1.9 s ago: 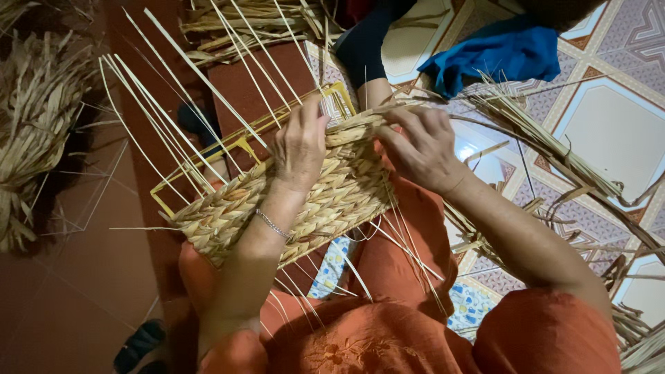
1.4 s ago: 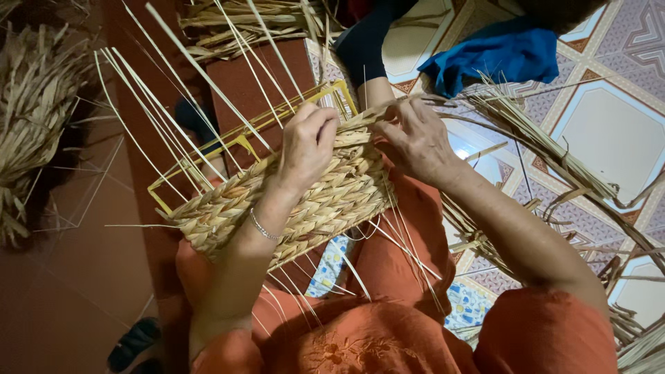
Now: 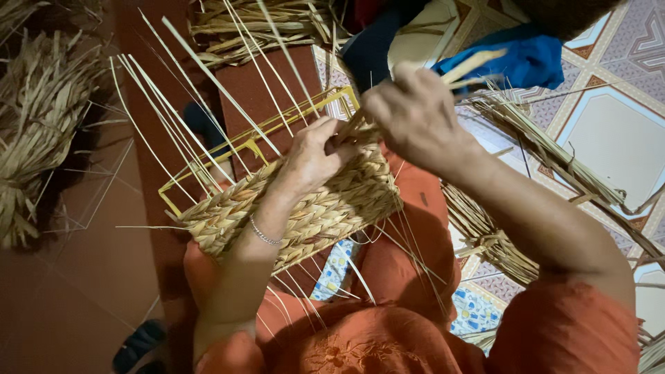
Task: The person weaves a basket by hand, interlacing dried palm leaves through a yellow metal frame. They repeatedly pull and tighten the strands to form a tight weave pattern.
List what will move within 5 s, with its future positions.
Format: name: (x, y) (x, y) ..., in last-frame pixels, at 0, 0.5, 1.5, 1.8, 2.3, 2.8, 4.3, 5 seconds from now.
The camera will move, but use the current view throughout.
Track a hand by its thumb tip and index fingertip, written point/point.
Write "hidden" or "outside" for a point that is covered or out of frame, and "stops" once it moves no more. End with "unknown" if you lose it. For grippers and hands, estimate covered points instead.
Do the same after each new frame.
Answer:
woven basket on yellow metal frame: (288, 199) (288, 196) (282, 195) (283, 197) (280, 197) (279, 198) (281, 192) (274, 190)
dried palm leaf weaving strands: (400, 99) (373, 117) (395, 110) (411, 102) (358, 87) (344, 84) (403, 86) (387, 98)
left hand: (354, 148)/(350, 136) (343, 130)/(341, 130) (336, 117)/(349, 109) (361, 135)/(362, 123) (344, 114)/(342, 116) (341, 142)/(341, 146) (225, 241)/(232, 237) (181, 228)/(168, 218)
right hand: (371, 114)/(372, 104) (356, 129)/(367, 112) (380, 143)/(380, 128) (396, 110)/(398, 98) (355, 102)/(353, 101) (348, 111)/(336, 102) (457, 43)/(455, 47) (382, 128)/(378, 115)

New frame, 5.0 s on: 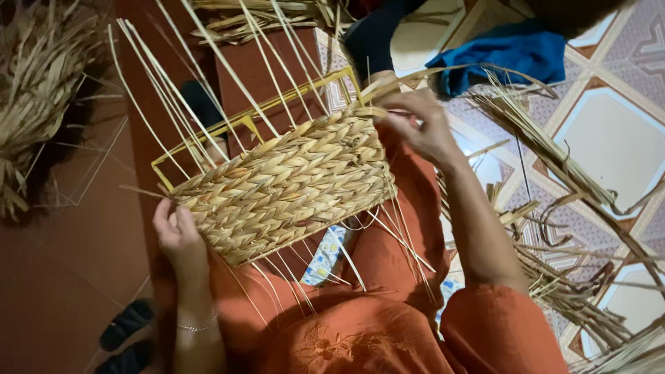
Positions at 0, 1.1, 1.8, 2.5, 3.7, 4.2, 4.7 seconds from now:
woven basket on yellow metal frame: (279, 179) (294, 178) (261, 190) (305, 181) (294, 184) (290, 185) (306, 189)
dried palm leaf weaving strands: (400, 91) (427, 144) (427, 149) (427, 149) (414, 145) (433, 121) (453, 121)
thin pale reed stick: hidden hidden (540, 148) (425, 137) (430, 219) (445, 225) (388, 173)
left hand: (183, 211)/(170, 201) (194, 177)/(187, 159) (177, 181)/(164, 164) (375, 174)/(378, 155) (386, 151)/(392, 140) (411, 118)/(412, 114) (424, 133)/(443, 98)
right hand: (391, 122)/(388, 109) (405, 159)/(411, 142) (494, 94)/(489, 99) (417, 255)/(413, 260) (438, 180)/(436, 181) (485, 184)/(485, 179) (391, 170)/(388, 156)

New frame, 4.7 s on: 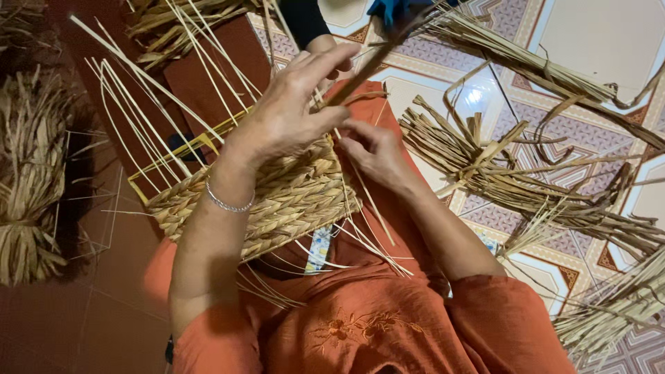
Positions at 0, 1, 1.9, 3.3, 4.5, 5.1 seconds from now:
dried palm leaf weaving strands: (359, 78) (347, 91) (314, 125) (367, 144) (341, 118) (323, 114)
left hand: (344, 98)/(349, 53) (309, 103)/(312, 97) (324, 154)/(318, 151) (317, 126)/(337, 105) (266, 168)/(251, 154) (286, 121)/(282, 102)
right hand: (343, 142)/(337, 127) (341, 127)/(336, 119) (316, 103)/(317, 99) (364, 105)/(362, 99) (425, 71)/(426, 64) (334, 101)/(327, 100)

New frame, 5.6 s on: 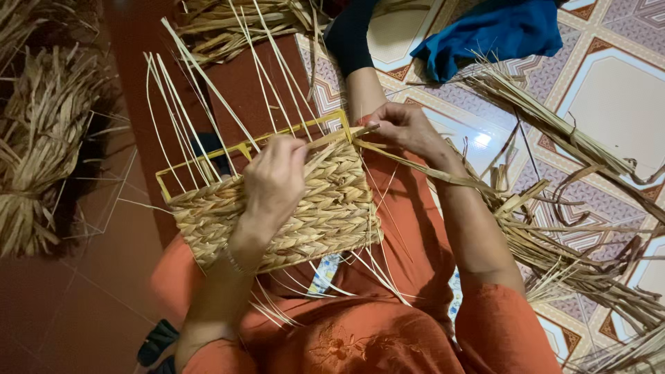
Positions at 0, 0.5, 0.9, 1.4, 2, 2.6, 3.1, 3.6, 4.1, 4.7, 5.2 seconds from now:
dried palm leaf weaving strands: (343, 136) (316, 156) (357, 139) (389, 130) (341, 110) (296, 145) (311, 167) (282, 179) (263, 168) (273, 138) (264, 165)
thin pale reed stick: hidden hidden hidden hidden hidden (333, 203) (330, 65) (318, 67) (321, 66) (321, 66) hidden
left hand: (302, 145)/(299, 149) (233, 195)/(236, 198) (310, 168)/(303, 148) (360, 133)/(359, 135) (310, 140)/(315, 126) (339, 168)/(338, 165) (299, 166)/(298, 177) (182, 212)/(170, 192) (291, 171)/(292, 165) (316, 130)/(313, 138) (295, 177)/(306, 160)
right hand: (371, 125)/(370, 123) (382, 143)/(377, 125) (381, 153)/(377, 130) (485, 97)/(452, 89) (344, 132)/(338, 126) (328, 136)/(327, 133) (327, 136)/(333, 133) (327, 130)/(331, 104) (328, 158)/(312, 142) (331, 143)/(340, 140) (321, 143)/(314, 139)

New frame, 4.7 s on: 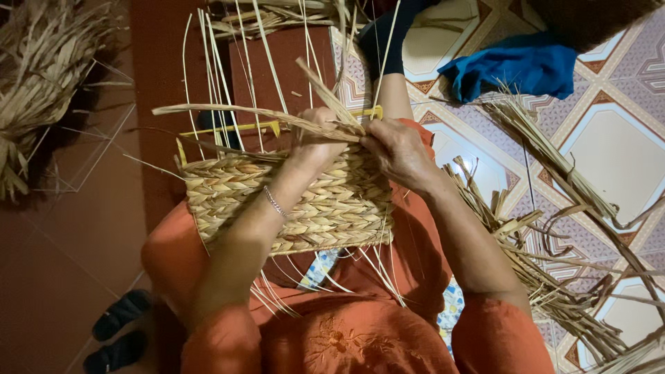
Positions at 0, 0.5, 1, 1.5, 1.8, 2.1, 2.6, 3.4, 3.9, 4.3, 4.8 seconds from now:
dried palm leaf weaving strands: (301, 123) (292, 148) (307, 159) (294, 147) (287, 124) (298, 133) (285, 138) (271, 143) (267, 129) (301, 113) (260, 148)
left hand: (343, 123)/(338, 131) (324, 165)/(336, 151) (306, 154)/(309, 140) (301, 148)/(305, 143) (328, 147)/(329, 139) (337, 110)/(327, 124) (309, 154)/(326, 160) (324, 176)/(304, 150) (298, 138)/(303, 135) (301, 128)/(307, 118) (296, 165)/(309, 160)
right hand: (362, 139)/(373, 138) (353, 137)/(347, 132) (347, 121)/(353, 123) (347, 150)/(336, 129) (345, 136)/(346, 130) (348, 142)/(354, 138) (336, 132)/(335, 129) (325, 134)/(320, 119) (326, 137)/(327, 130) (331, 138)/(330, 133) (318, 138)/(316, 134)

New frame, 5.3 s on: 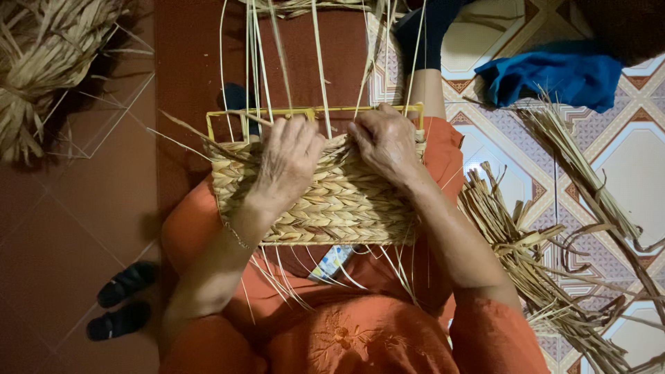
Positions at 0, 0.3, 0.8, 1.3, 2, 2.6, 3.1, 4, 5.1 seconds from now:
woven basket on yellow metal frame: (315, 181) (315, 181) (319, 180) (317, 181) (319, 182) (320, 181) (325, 178) (310, 151) (310, 138)
dried palm leaf weaving strands: (275, 145) (278, 142) (290, 158) (275, 145) (286, 115) (287, 130) (290, 155) (301, 132) (301, 132)
left hand: (319, 145)/(316, 144) (318, 151)/(307, 147) (298, 176)/(298, 163) (322, 164)/(317, 143) (317, 128)/(320, 105) (308, 158)/(324, 163) (295, 138)/(291, 137) (197, 146)/(209, 144) (206, 146)/(203, 142)
right hand: (349, 124)/(358, 128) (350, 123)/(358, 125) (353, 123)/(361, 124) (350, 128)/(336, 117) (353, 133)/(352, 133) (341, 130)/(337, 125) (354, 130)/(349, 117) (415, 133)/(411, 127) (482, 201)/(488, 199)

